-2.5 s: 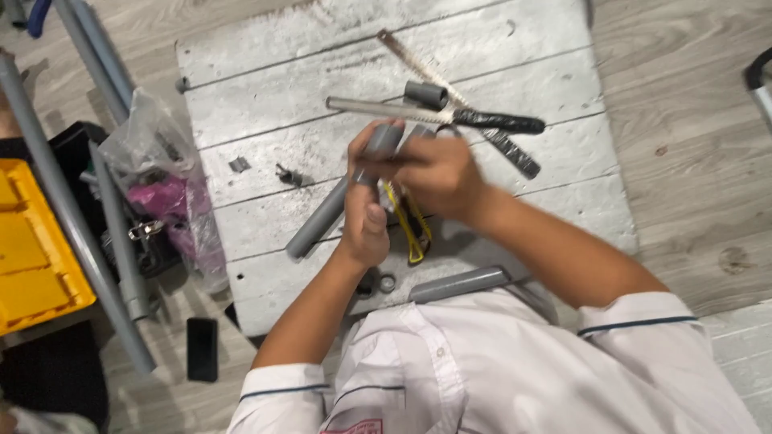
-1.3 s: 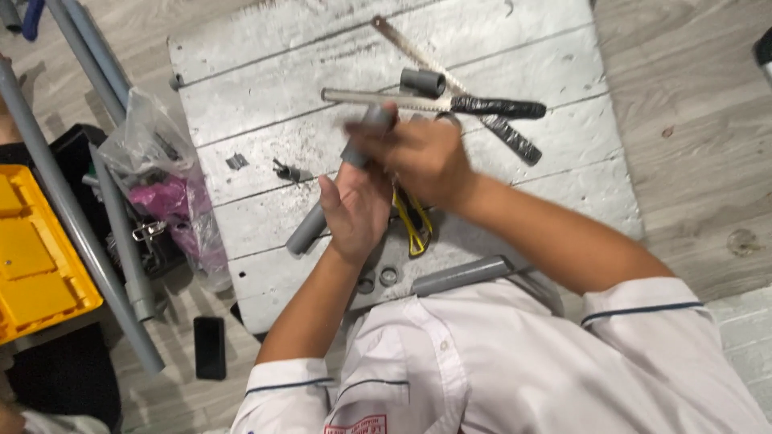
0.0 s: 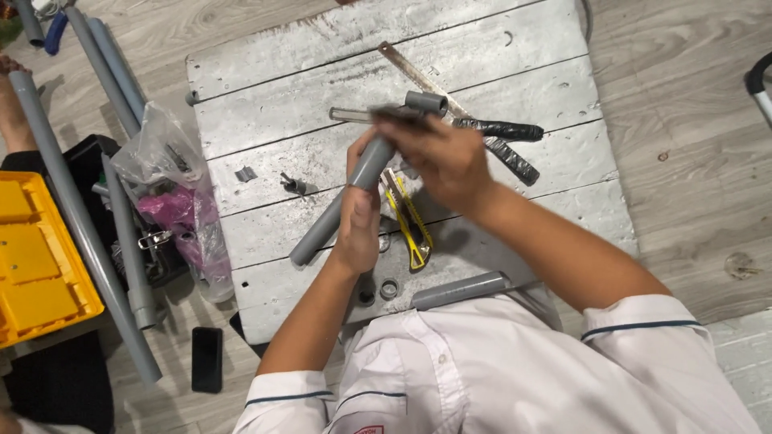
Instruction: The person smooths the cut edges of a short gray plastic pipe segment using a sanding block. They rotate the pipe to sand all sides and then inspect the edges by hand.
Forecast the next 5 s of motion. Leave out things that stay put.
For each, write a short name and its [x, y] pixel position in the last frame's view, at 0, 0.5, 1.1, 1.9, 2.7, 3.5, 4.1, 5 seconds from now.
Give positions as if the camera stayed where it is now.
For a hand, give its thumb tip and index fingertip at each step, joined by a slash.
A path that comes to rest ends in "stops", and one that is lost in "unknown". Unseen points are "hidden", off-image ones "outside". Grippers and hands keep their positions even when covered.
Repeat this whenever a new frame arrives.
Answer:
short gray plastic pipe segment: [372, 163] [372, 161] [381, 166] [377, 163] [377, 164] [382, 167] stops
folded brown sandpaper: [399, 115] [398, 113] [403, 114] [399, 112] [394, 123] [399, 127] [416, 110] [404, 138]
left hand: [354, 194]/[386, 126] [372, 217]/[386, 129] [430, 259]/[389, 136] [406, 248]/[384, 139] [404, 248]/[386, 137] [428, 256]/[399, 139] [439, 266]/[395, 146] [438, 256]/[402, 146]
right hand: [400, 146]/[371, 133] [403, 140]/[378, 132] [405, 142]/[394, 145] [408, 138]/[384, 133] [398, 148]/[370, 144] [406, 163]/[377, 157] [419, 140]/[399, 126] [407, 165]/[379, 152]

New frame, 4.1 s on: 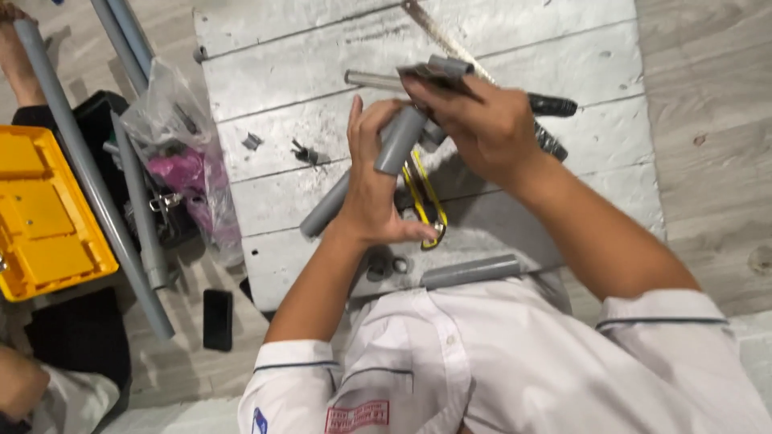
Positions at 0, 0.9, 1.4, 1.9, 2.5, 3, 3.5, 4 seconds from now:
short gray plastic pipe segment: [401, 140] [396, 141] [398, 141] [404, 143] [423, 149] [419, 148] [400, 144] [414, 138]
folded brown sandpaper: [434, 76] [419, 107] [423, 93] [413, 151] [479, 82] [459, 90] [438, 95] [422, 142]
left hand: [448, 247]/[409, 116] [448, 236]/[416, 117] [459, 232]/[413, 113] [455, 254]/[435, 122] [461, 243]/[439, 125] [413, 206]/[438, 108] [387, 161]/[413, 108] [413, 218]/[417, 100]
right hand: [436, 110]/[414, 94] [421, 138]/[391, 122] [424, 117]/[396, 114] [426, 174]/[417, 170] [472, 125]/[460, 52] [434, 128]/[438, 71] [442, 139]/[430, 115] [429, 160]/[417, 160]

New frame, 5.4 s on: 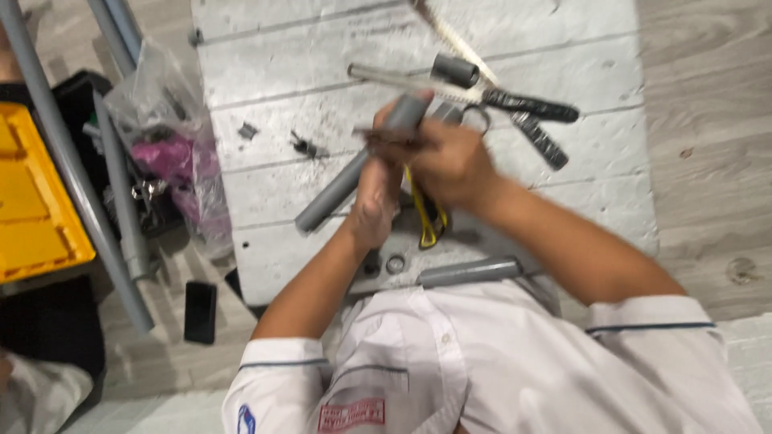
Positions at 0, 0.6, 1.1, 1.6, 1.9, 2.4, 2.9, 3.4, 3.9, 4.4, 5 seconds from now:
short gray plastic pipe segment: [401, 122] [392, 128] [397, 123] [389, 129] [400, 119] [393, 118] [396, 117] [396, 122] [412, 111] [412, 116] [411, 121]
folded brown sandpaper: [388, 135] [416, 77] [422, 77] [402, 91] [424, 68] [417, 79] [419, 79] [412, 94] [396, 119] [407, 112] [402, 127]
left hand: [354, 213]/[419, 122] [365, 208]/[406, 95] [363, 204]/[404, 97] [355, 200]/[397, 85] [360, 184]/[423, 93] [308, 139]/[418, 79] [309, 135]/[426, 78] [333, 156]/[417, 92] [409, 171]/[428, 82] [420, 191]/[428, 99] [439, 222]/[430, 101]
right hand: [396, 150]/[393, 155] [415, 107]/[396, 104] [428, 107]/[400, 97] [427, 132]/[403, 123] [437, 108]/[409, 92] [416, 110]/[406, 104] [427, 108]/[402, 94] [422, 129]/[399, 113] [407, 154]/[393, 142] [419, 143]/[392, 126] [410, 161]/[386, 140]

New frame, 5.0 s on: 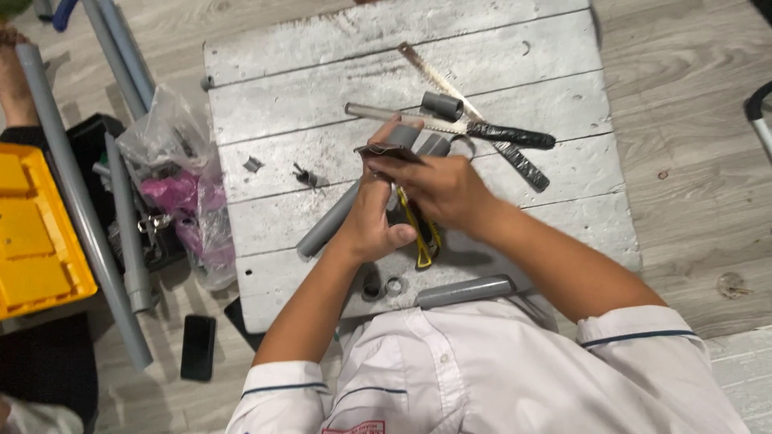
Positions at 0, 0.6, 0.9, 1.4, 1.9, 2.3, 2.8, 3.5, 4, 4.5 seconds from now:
short gray plastic pipe segment: [397, 146] [386, 154] [388, 148] [382, 152] [395, 142] [393, 150] [388, 152] [397, 145] [395, 151] [389, 155]
folded brown sandpaper: [390, 152] [397, 136] [409, 110] [399, 132] [387, 146] [414, 104] [404, 117] [396, 141] [419, 99] [400, 132]
left hand: [425, 236]/[414, 128] [380, 242]/[412, 146] [343, 195]/[402, 132] [338, 198]/[396, 119] [380, 200]/[412, 132] [389, 208]/[404, 120] [405, 195]/[410, 123] [419, 215]/[413, 132] [418, 213]/[422, 130] [415, 222]/[421, 129]
right hand: [398, 182]/[375, 164] [416, 160]/[404, 161] [417, 137]/[396, 115] [412, 158]/[388, 144] [400, 170]/[378, 161] [425, 145]/[400, 123] [418, 148]/[395, 134] [411, 165]/[381, 155] [430, 136]/[405, 122] [410, 159]/[399, 154]

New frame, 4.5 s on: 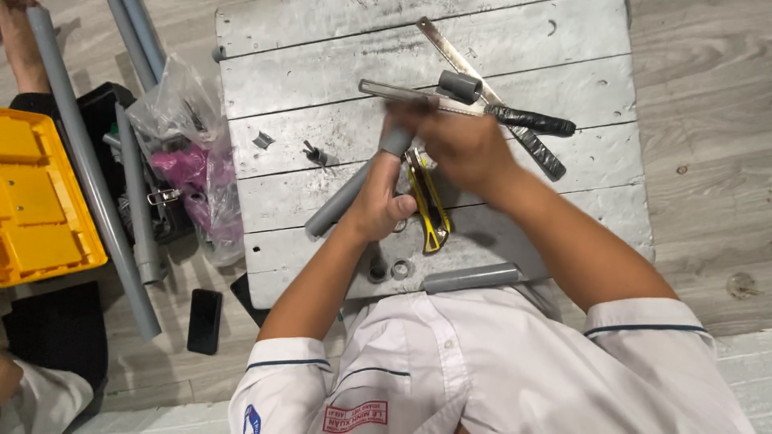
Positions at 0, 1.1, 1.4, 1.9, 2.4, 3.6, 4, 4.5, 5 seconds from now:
short gray plastic pipe segment: [399, 131] [398, 134] [403, 133] [400, 132] [396, 129] [424, 139] [408, 131] [406, 136] [402, 135]
folded brown sandpaper: [411, 108] [417, 83] [423, 88] [418, 92] [406, 109] [463, 82] [479, 62] [424, 88] [419, 88]
left hand: [423, 201]/[433, 106] [413, 201]/[416, 102] [425, 196]/[434, 121] [390, 190]/[424, 109] [387, 190]/[419, 110] [425, 158]/[441, 123] [397, 169]/[418, 96] [395, 185]/[404, 103] [380, 195]/[401, 96]
right hand: [420, 138]/[409, 131] [429, 122]/[403, 103] [432, 130]/[410, 106] [424, 142]/[415, 133] [422, 151]/[422, 148] [436, 131]/[438, 67] [473, 104]/[461, 62] [430, 123]/[415, 102] [435, 128]/[405, 109]

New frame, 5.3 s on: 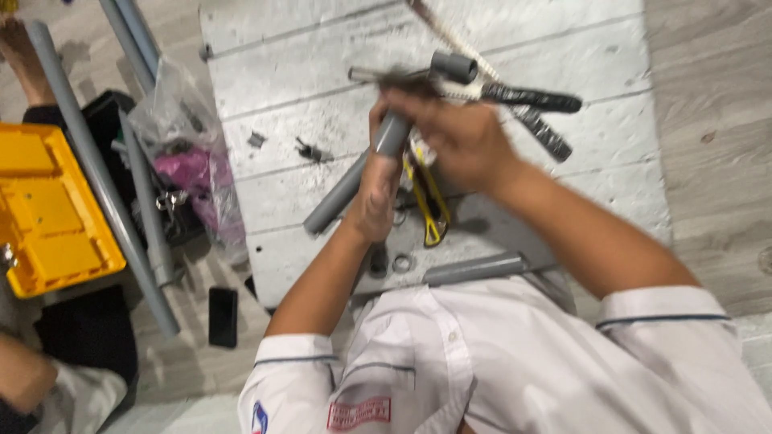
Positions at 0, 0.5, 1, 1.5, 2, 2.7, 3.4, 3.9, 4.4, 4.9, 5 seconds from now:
short gray plastic pipe segment: [393, 131] [394, 125] [389, 129] [407, 131] [400, 127] [406, 116] [388, 109] [351, 101] [325, 112] [399, 115] [401, 117]
folded brown sandpaper: [410, 83] [411, 72] [403, 81] [415, 82] [411, 71] [389, 134] [451, 84] [414, 132] [412, 147] [423, 109] [396, 155]
left hand: [370, 200]/[393, 97] [370, 200]/[401, 84] [386, 194]/[395, 89] [443, 208]/[418, 102] [425, 212]/[412, 100] [420, 214]/[421, 99] [419, 135]/[403, 83] [402, 118]/[369, 73] [390, 115]/[332, 72] [460, 191]/[400, 85] [461, 209]/[410, 93]
right hand: [434, 141]/[396, 107] [428, 118]/[398, 98] [423, 114]/[391, 94] [433, 116]/[404, 98] [426, 108]/[399, 86] [404, 164]/[376, 155] [467, 112]/[436, 74] [429, 139]/[435, 124] [429, 168]/[407, 137] [450, 128]/[436, 117] [435, 200]/[399, 150]

